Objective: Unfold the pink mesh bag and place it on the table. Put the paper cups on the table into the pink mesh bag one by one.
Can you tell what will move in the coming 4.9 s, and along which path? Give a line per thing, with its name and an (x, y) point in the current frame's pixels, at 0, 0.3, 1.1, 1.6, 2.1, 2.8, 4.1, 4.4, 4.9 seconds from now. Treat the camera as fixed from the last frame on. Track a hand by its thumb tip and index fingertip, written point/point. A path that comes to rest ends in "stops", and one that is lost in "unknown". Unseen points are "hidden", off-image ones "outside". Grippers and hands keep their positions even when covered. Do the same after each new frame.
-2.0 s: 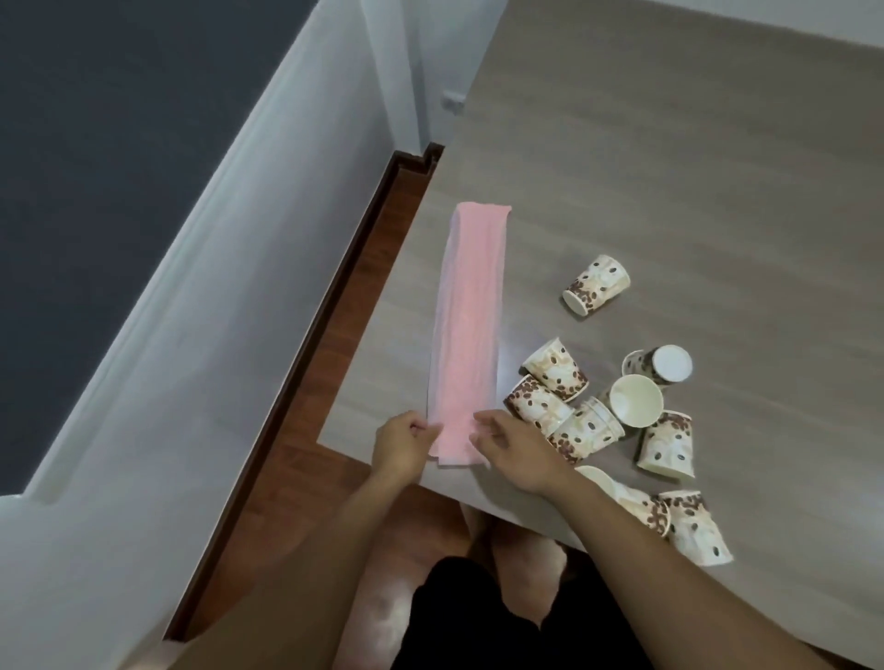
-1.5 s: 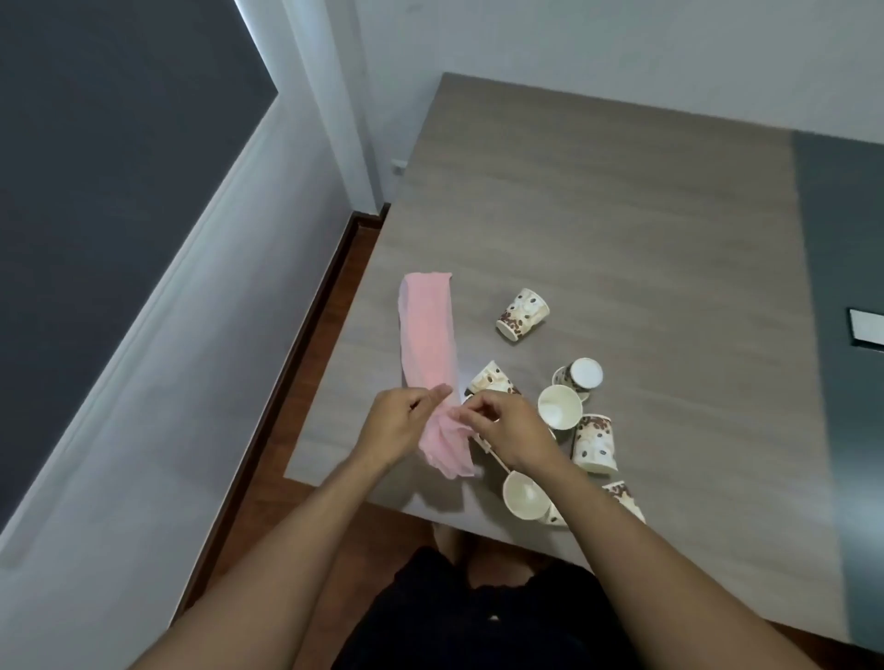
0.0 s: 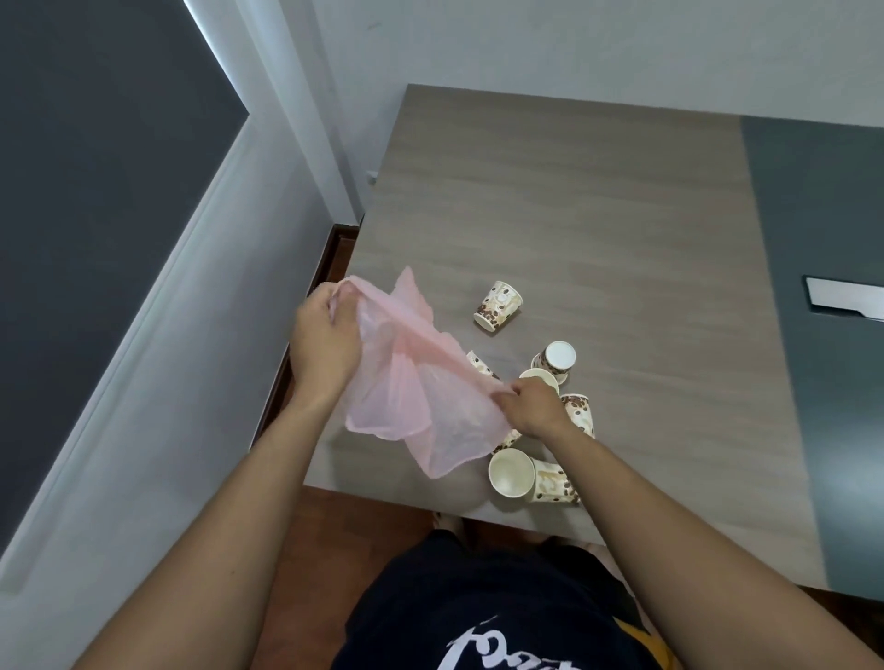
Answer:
pink mesh bag: (414, 380) (393, 370) (420, 402) (415, 385) (409, 407) (413, 407) (439, 391) (405, 394) (424, 384)
coffee-bean print paper cup: (511, 472) (511, 472) (512, 438) (451, 393) (414, 411) (418, 410) (442, 404) (414, 380) (398, 373)
coffee-bean print paper cup: (539, 380) (539, 380) (539, 380) (539, 380) (531, 385) (522, 363) (447, 431) (423, 415) (399, 411)
left hand: (342, 289)/(351, 318) (297, 318)/(265, 337) (402, 352)/(402, 401) (423, 347)/(427, 396) (399, 353)/(393, 407) (395, 358)/(413, 399) (420, 336)/(439, 367) (362, 328)/(350, 374) (379, 345)/(367, 390)
right hand: (500, 394)/(507, 415) (512, 381)/(516, 394) (488, 453)/(518, 429) (422, 403)/(442, 395) (526, 390)/(528, 370) (512, 370)/(538, 338) (494, 421)/(514, 399) (433, 328)/(442, 355) (537, 389)/(558, 360)

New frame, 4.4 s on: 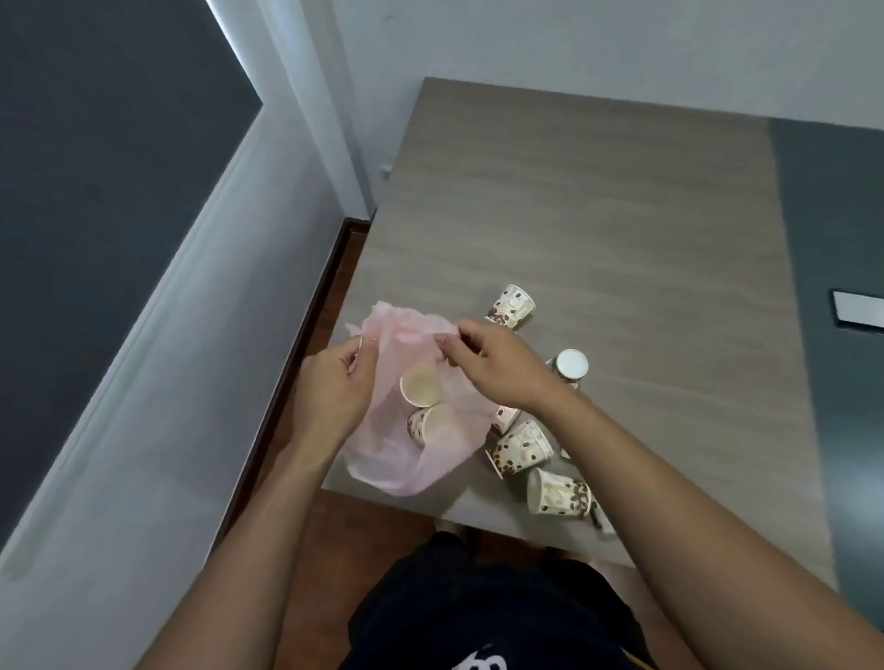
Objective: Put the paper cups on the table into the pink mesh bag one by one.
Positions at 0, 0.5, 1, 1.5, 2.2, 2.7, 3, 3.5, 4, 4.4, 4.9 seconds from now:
pink mesh bag: (412, 401) (431, 391) (452, 402) (447, 395) (422, 385) (428, 400) (435, 401) (444, 398) (442, 396) (437, 407) (455, 432)
coffee-bean print paper cup: (421, 388) (406, 379) (418, 385) (430, 391) (422, 395) (416, 397) (423, 399) (424, 396) hidden hidden hidden
coffee-bean print paper cup: (430, 424) (404, 418) (420, 419) (436, 421) (425, 426) (416, 430) (425, 429) (432, 427) hidden hidden hidden
coffee-bean print paper cup: (602, 514) (602, 514) (609, 489) (567, 430) (433, 413) hidden hidden hidden hidden hidden hidden
coffee-bean print paper cup: (558, 493) (558, 493) (558, 493) (558, 493) (558, 493) (523, 417) (519, 430) (551, 414) (435, 421) (418, 429) (435, 438)
left hand: (371, 332)/(357, 379) (387, 350)/(374, 396) (447, 361)/(426, 405) (400, 341)/(402, 392) (406, 333)/(410, 383) (391, 344)/(413, 380) (389, 346)/(413, 369) (382, 335)/(408, 369) (400, 338)/(418, 384) (372, 332)/(397, 343) (378, 337)/(400, 338)
right hand: (443, 336)/(452, 363) (548, 400)/(570, 370) (550, 500)/(606, 462) (543, 435)/(570, 424) (418, 378)/(438, 373) (519, 428)/(525, 398) (514, 444)/(523, 413) (537, 426)/(559, 416) (416, 441)/(424, 419) (463, 450)/(474, 432) (539, 412)/(541, 422)

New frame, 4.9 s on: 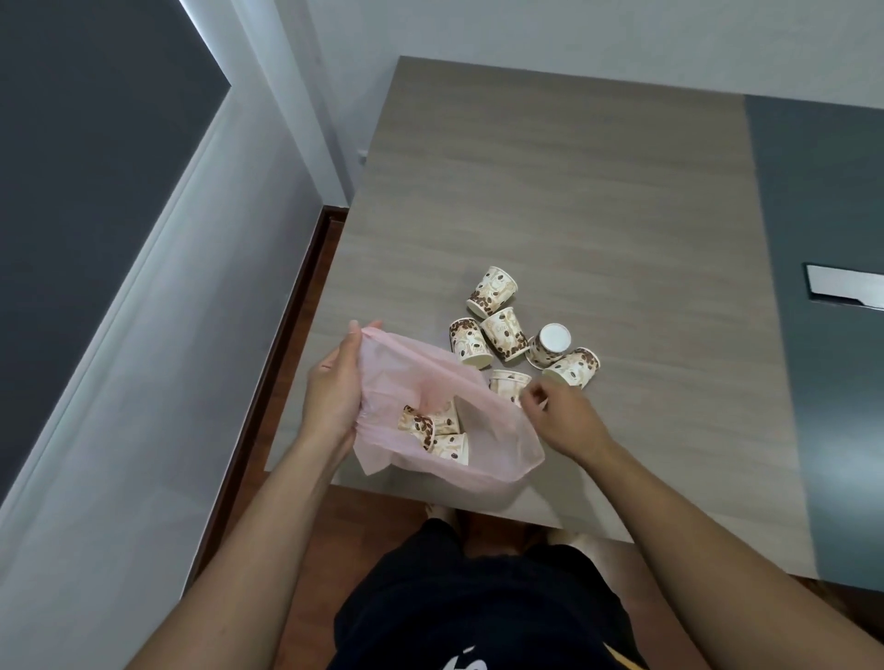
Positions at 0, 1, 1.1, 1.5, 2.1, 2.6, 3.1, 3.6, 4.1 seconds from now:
pink mesh bag: (439, 417) (465, 416) (465, 412) (443, 385) (390, 363) (441, 373) (465, 384) (458, 376) (434, 381)
coffee-bean print paper cup: (417, 423) (441, 425) (441, 422) hidden hidden hidden hidden hidden hidden
coffee-bean print paper cup: (573, 369) (582, 363) (566, 378) (439, 401) (389, 379) (391, 370) (434, 362) (429, 360) hidden
coffee-bean print paper cup: (508, 387) (508, 387) (508, 387) (508, 387) (508, 387) (508, 387) (560, 431) (538, 336) (397, 396)
left hand: (355, 322)/(379, 323) (419, 335)/(427, 359) (415, 327)/(429, 349) (410, 307)/(427, 324) (342, 294)/(354, 331) (366, 325)/(368, 351) (385, 328)/(395, 345) (393, 313)/(381, 368) (375, 338)/(390, 357)
right hand: (524, 394)/(526, 404) (575, 368)/(595, 364) (556, 378)/(550, 368) (409, 407)/(411, 385) (442, 318)/(454, 344) (524, 336)/(527, 366) (550, 420)/(567, 408) (561, 325)/(540, 320) (478, 336)/(504, 307)

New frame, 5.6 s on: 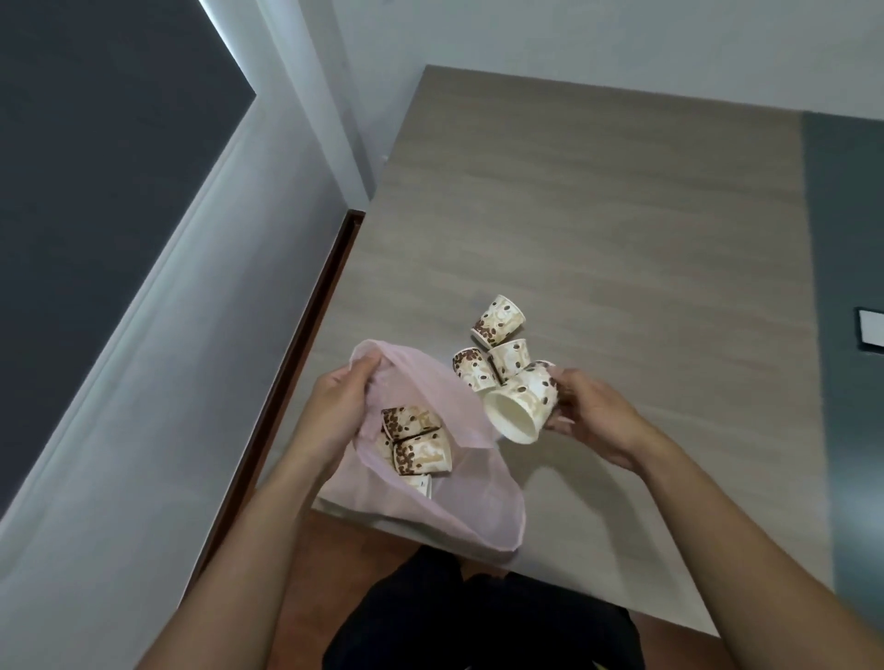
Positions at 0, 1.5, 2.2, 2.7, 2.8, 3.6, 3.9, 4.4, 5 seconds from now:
pink mesh bag: (428, 449) (434, 434) (434, 420) (431, 425) (428, 428) (425, 437) (403, 430) (407, 430) (423, 428)
coffee-bean print paper cup: (524, 402) (411, 423) hidden hidden hidden hidden hidden hidden hidden
coffee-bean print paper cup: (510, 359) (561, 379) (419, 441) (425, 450) (421, 453) (423, 461) hidden hidden hidden
coffee-bean print paper cup: (475, 369) (475, 369) (475, 369) (475, 369) (475, 369) (487, 387) (403, 442) (410, 452) hidden
left hand: (375, 353)/(390, 385) (368, 356)/(395, 384) (375, 341)/(402, 361) (378, 347)/(397, 368) (370, 353)/(390, 378) (354, 362)/(381, 386) (345, 351)/(380, 376) (358, 359)/(387, 380) (367, 354)/(394, 379)
right hand: (545, 373)/(528, 383) (553, 388)/(559, 352) (415, 459)/(447, 480) (498, 377)/(493, 391) (513, 364)/(509, 370) (511, 360)/(496, 370) (419, 439)/(407, 453) (418, 438)/(406, 443) (495, 318)/(525, 294)

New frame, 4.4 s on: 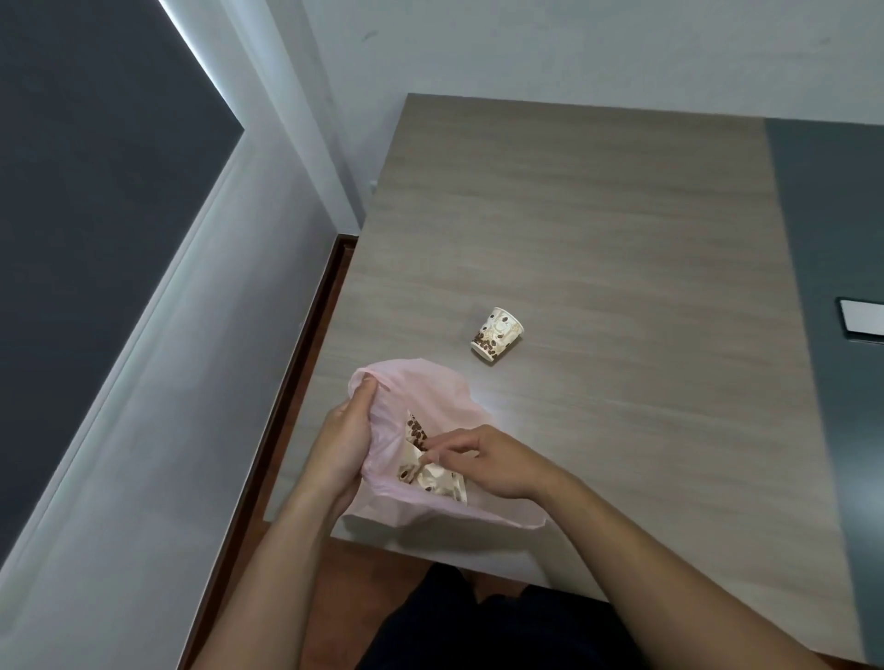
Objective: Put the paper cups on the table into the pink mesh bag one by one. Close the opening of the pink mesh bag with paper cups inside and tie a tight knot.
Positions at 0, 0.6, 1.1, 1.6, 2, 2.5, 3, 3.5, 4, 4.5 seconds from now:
pink mesh bag: (421, 445) (437, 442) (439, 438) (441, 450) (456, 475) (494, 406) (476, 392) (487, 377) (520, 391) (504, 371)
coffee-bean print paper cup: (496, 336) (494, 333) (493, 363) (432, 448) (447, 411) hidden hidden hidden hidden hidden
left hand: (370, 378)/(398, 396) (378, 372)/(404, 395) (371, 354)/(409, 372) (422, 343)/(446, 330) (449, 325)/(491, 335) (376, 299)/(379, 331) (339, 285)/(341, 282) (338, 302)/(368, 292) (377, 349)/(383, 344) (327, 231)/(331, 263)
right hand: (433, 452)/(421, 458) (497, 330)/(524, 305) (516, 364)/(517, 369) (452, 463)/(468, 466) (433, 400)/(435, 378) (588, 378)/(611, 398) (609, 350)/(637, 365) (676, 321)/(687, 339) (734, 324)/(728, 363) (742, 293)/(686, 272)

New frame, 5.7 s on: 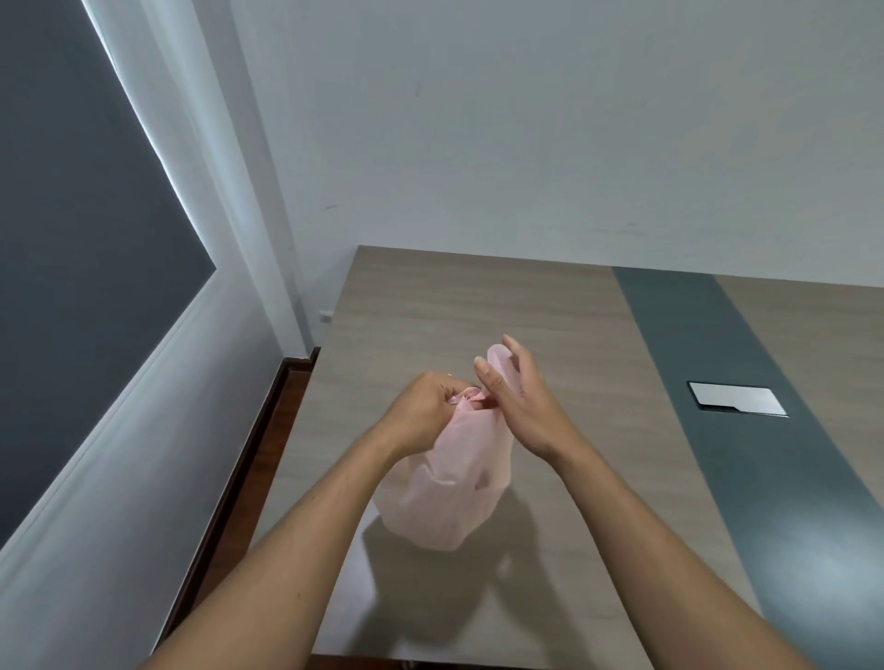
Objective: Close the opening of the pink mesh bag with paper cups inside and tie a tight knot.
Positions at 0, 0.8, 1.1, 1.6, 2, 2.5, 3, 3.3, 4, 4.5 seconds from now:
pink mesh bag: (449, 470) (464, 435) (472, 443) (484, 462) (460, 478) (453, 469) (467, 477) (456, 493) (451, 519) (450, 508)
left hand: (483, 401)/(461, 426) (506, 426)/(469, 343) (482, 387)/(477, 409) (469, 371)/(467, 361) (397, 327)/(423, 364) (432, 344)/(477, 369) (379, 339)/(409, 386) (413, 362)/(448, 374) (456, 410)/(480, 399) (443, 403)/(456, 419)
right hand: (480, 361)/(500, 332) (513, 334)/(495, 338) (487, 340)/(481, 317) (533, 337)/(513, 364) (428, 432)/(463, 438) (456, 373)/(444, 380) (550, 337)/(537, 379) (496, 365)/(505, 386) (457, 430)/(426, 459) (429, 425)/(452, 390)

